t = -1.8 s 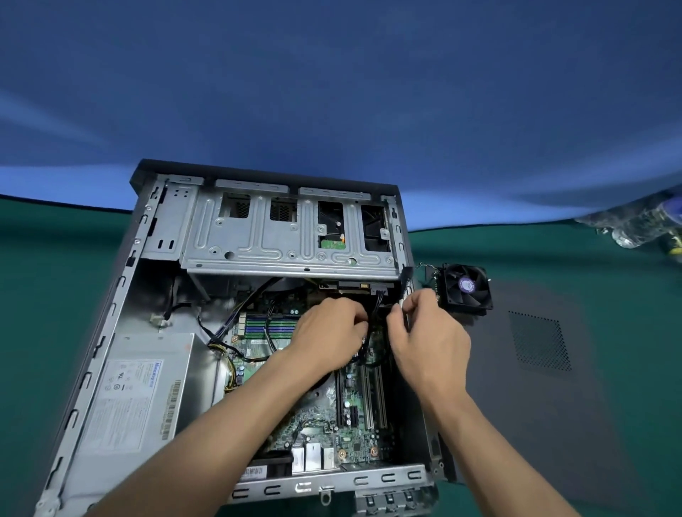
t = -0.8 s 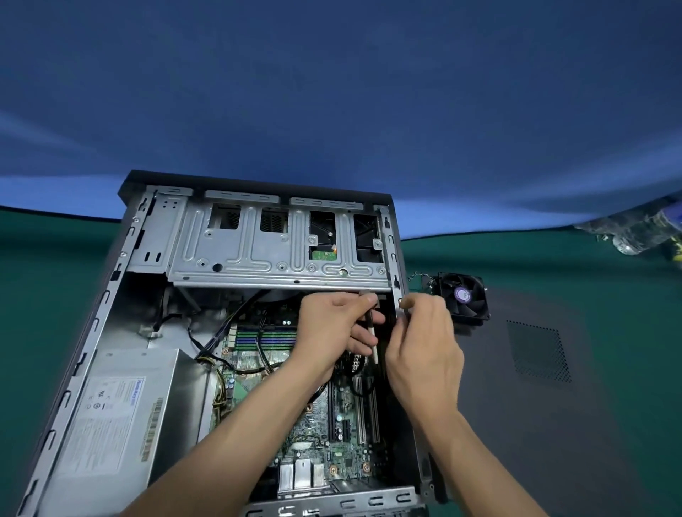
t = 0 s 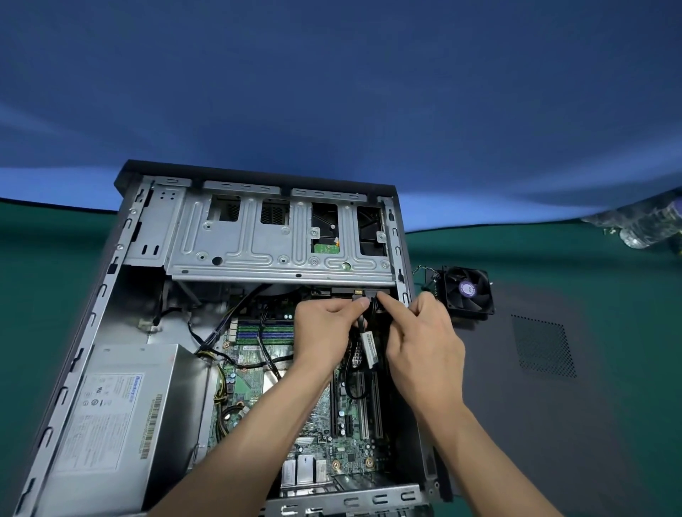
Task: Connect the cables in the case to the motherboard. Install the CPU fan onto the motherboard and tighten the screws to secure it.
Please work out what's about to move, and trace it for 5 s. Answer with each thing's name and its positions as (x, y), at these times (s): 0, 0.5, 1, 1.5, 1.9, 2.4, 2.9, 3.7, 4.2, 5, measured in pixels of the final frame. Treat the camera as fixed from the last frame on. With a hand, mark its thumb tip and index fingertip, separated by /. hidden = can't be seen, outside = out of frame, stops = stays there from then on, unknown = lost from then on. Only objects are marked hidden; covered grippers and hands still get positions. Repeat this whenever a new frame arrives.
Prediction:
black CPU fan with heatsink: (466, 292) (466, 292) (466, 292) (466, 292) (485, 288) (445, 300) (487, 285) (351, 335) (333, 328) (340, 347)
left hand: (369, 296)/(368, 303) (367, 291)/(368, 304) (363, 271)/(355, 302) (397, 242)/(392, 264) (395, 246)/(396, 268) (395, 246)/(399, 266) (398, 258)/(383, 287) (270, 348)/(270, 357) (255, 350)/(258, 342) (253, 347)/(258, 348)
right hand: (397, 326)/(382, 297) (396, 321)/(383, 295) (400, 311)/(394, 296) (415, 296)/(411, 308) (431, 291)/(436, 264) (459, 313)/(445, 256) (480, 319)/(509, 232) (320, 392)/(359, 267) (298, 382)/(344, 267) (308, 402)/(346, 283)

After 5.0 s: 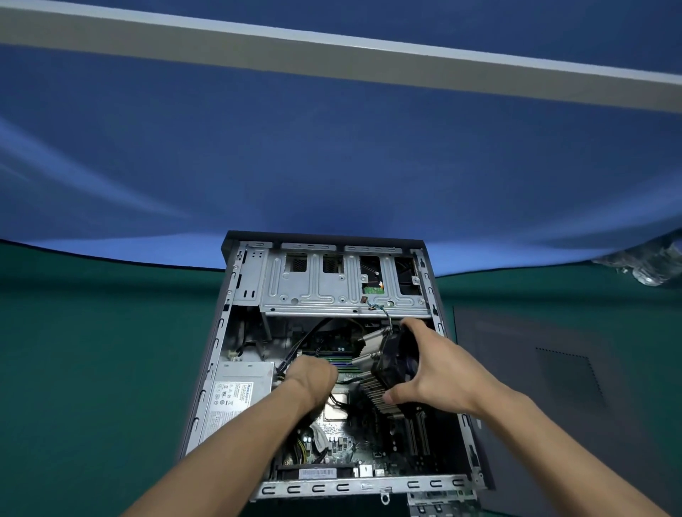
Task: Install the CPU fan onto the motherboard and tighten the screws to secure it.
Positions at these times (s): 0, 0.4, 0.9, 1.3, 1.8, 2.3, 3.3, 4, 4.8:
black CPU fan with heatsink: (392, 365) (374, 392) (351, 383) (333, 393) (329, 406) (330, 410) (330, 406) (328, 401) (332, 399)
left hand: (316, 373)/(318, 375) (334, 350)/(332, 352) (334, 345)/(333, 342) (314, 342)/(312, 347) (316, 339)/(314, 346) (317, 343)/(318, 345) (313, 354)/(316, 368) (319, 357)/(315, 356) (314, 337)/(307, 341)
right hand: (377, 398)/(395, 314) (371, 440)/(360, 338) (338, 411)/(351, 330) (331, 415)/(323, 344) (325, 427)/(316, 359) (321, 392)/(321, 356) (331, 373)/(321, 356) (327, 376)/(323, 360) (322, 384)/(322, 360)

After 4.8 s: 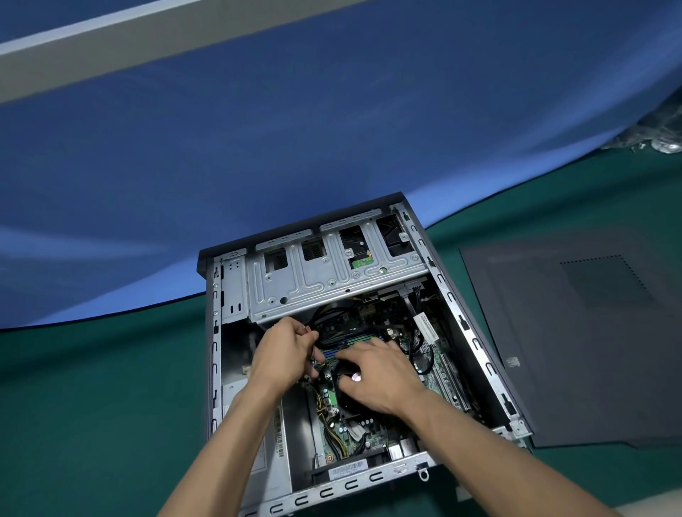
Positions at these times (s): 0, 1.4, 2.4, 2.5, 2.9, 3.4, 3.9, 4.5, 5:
left hand: (314, 329)/(308, 336) (310, 364)/(308, 368) (296, 369)/(302, 373) (298, 371)/(304, 373) (299, 370)/(303, 373) (302, 369)/(304, 374) (302, 368)/(304, 373) (298, 370)/(305, 375) (304, 368)/(302, 379)
right hand: (337, 374)/(333, 349) (337, 341)/(329, 345) stops

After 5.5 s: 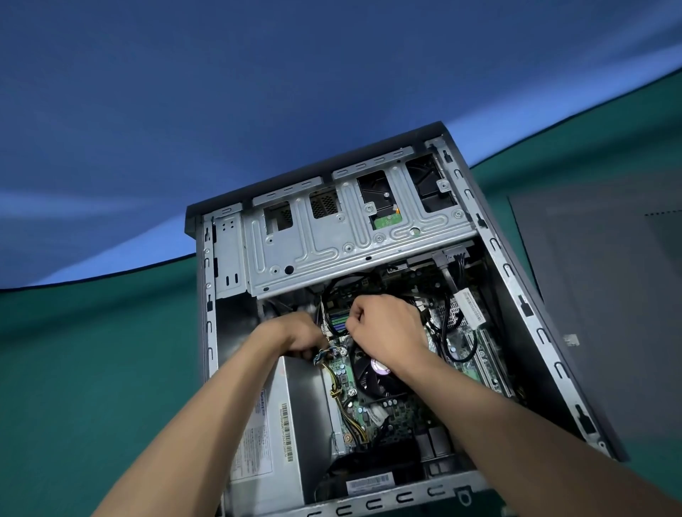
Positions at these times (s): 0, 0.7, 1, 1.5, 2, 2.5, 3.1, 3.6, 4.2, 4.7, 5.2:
left hand: (323, 344)/(316, 352) (314, 345)/(314, 352) (313, 345)/(315, 352) (313, 345)/(315, 354) (313, 344)/(315, 354) (311, 339)/(315, 355) (311, 336)/(321, 352) (308, 337)/(314, 352) (316, 342)/(311, 361) stops

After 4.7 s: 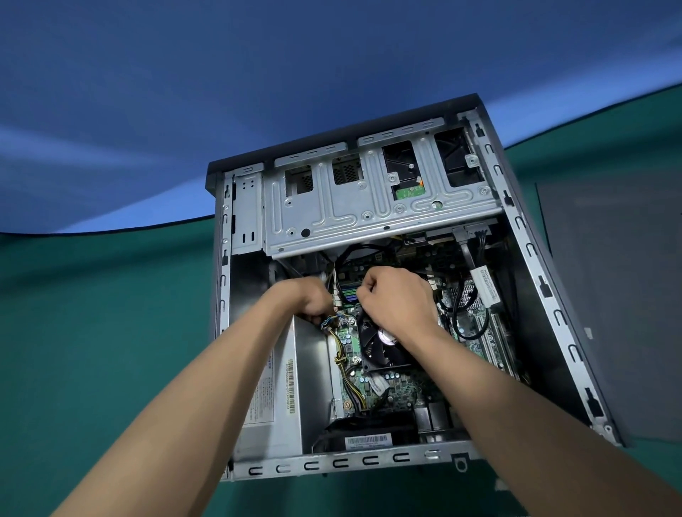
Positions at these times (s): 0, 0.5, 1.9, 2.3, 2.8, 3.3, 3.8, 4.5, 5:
black CPU fan with heatsink: (386, 341) (386, 341) (386, 343) (384, 343) (401, 343) (414, 347) (405, 346) (407, 325) (402, 331)
yellow and green screwdriver: hidden hidden hidden hidden hidden (593, 241) (523, 276) (655, 212) (546, 275)
left hand: (326, 312)/(323, 322) (325, 313)/(323, 318) (324, 318)/(320, 317) (350, 301)/(341, 306) (381, 315)/(372, 303) (428, 313)/(382, 297) (419, 320)/(389, 289) (424, 319)/(394, 294) (392, 303)/(392, 285)
right hand: (366, 282)/(364, 291) (366, 282)/(364, 292) (364, 284)/(362, 291) (380, 291)/(372, 292) (425, 323)/(409, 319) (555, 288)/(547, 288) (516, 306)/(529, 292) (638, 265)/(673, 247) (569, 209)/(601, 235)

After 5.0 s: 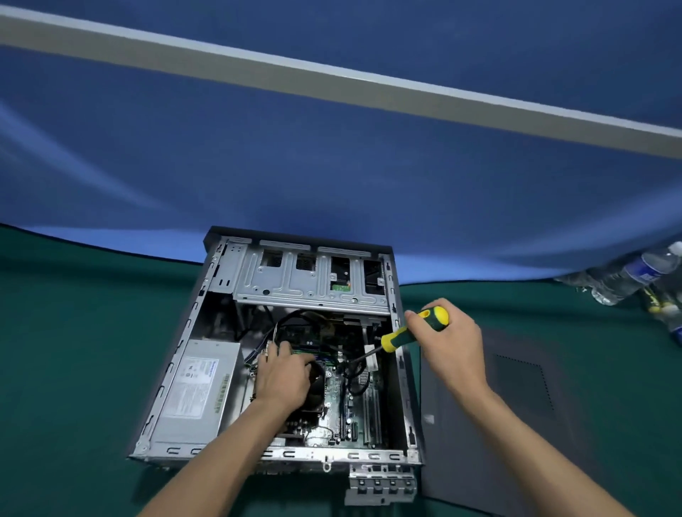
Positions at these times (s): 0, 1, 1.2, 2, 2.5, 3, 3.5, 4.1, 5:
black CPU fan with heatsink: (310, 384) (301, 392) (302, 391) (307, 391) (310, 394) stops
yellow and green screwdriver: (393, 340) (350, 344) (351, 347) (342, 342) (338, 338) (334, 338) (339, 341) stops
left hand: (310, 359)/(313, 348) (321, 358)/(313, 357) (321, 354)/(313, 358) (322, 348)/(311, 361) stops
right hand: (408, 311)/(420, 329) (356, 320)/(371, 333) (357, 322)/(371, 335) (347, 316)/(365, 323) (344, 299)/(360, 315) (328, 309)/(344, 306) (340, 313)/(349, 298) (335, 310)/(347, 294) (339, 317)/(350, 305)

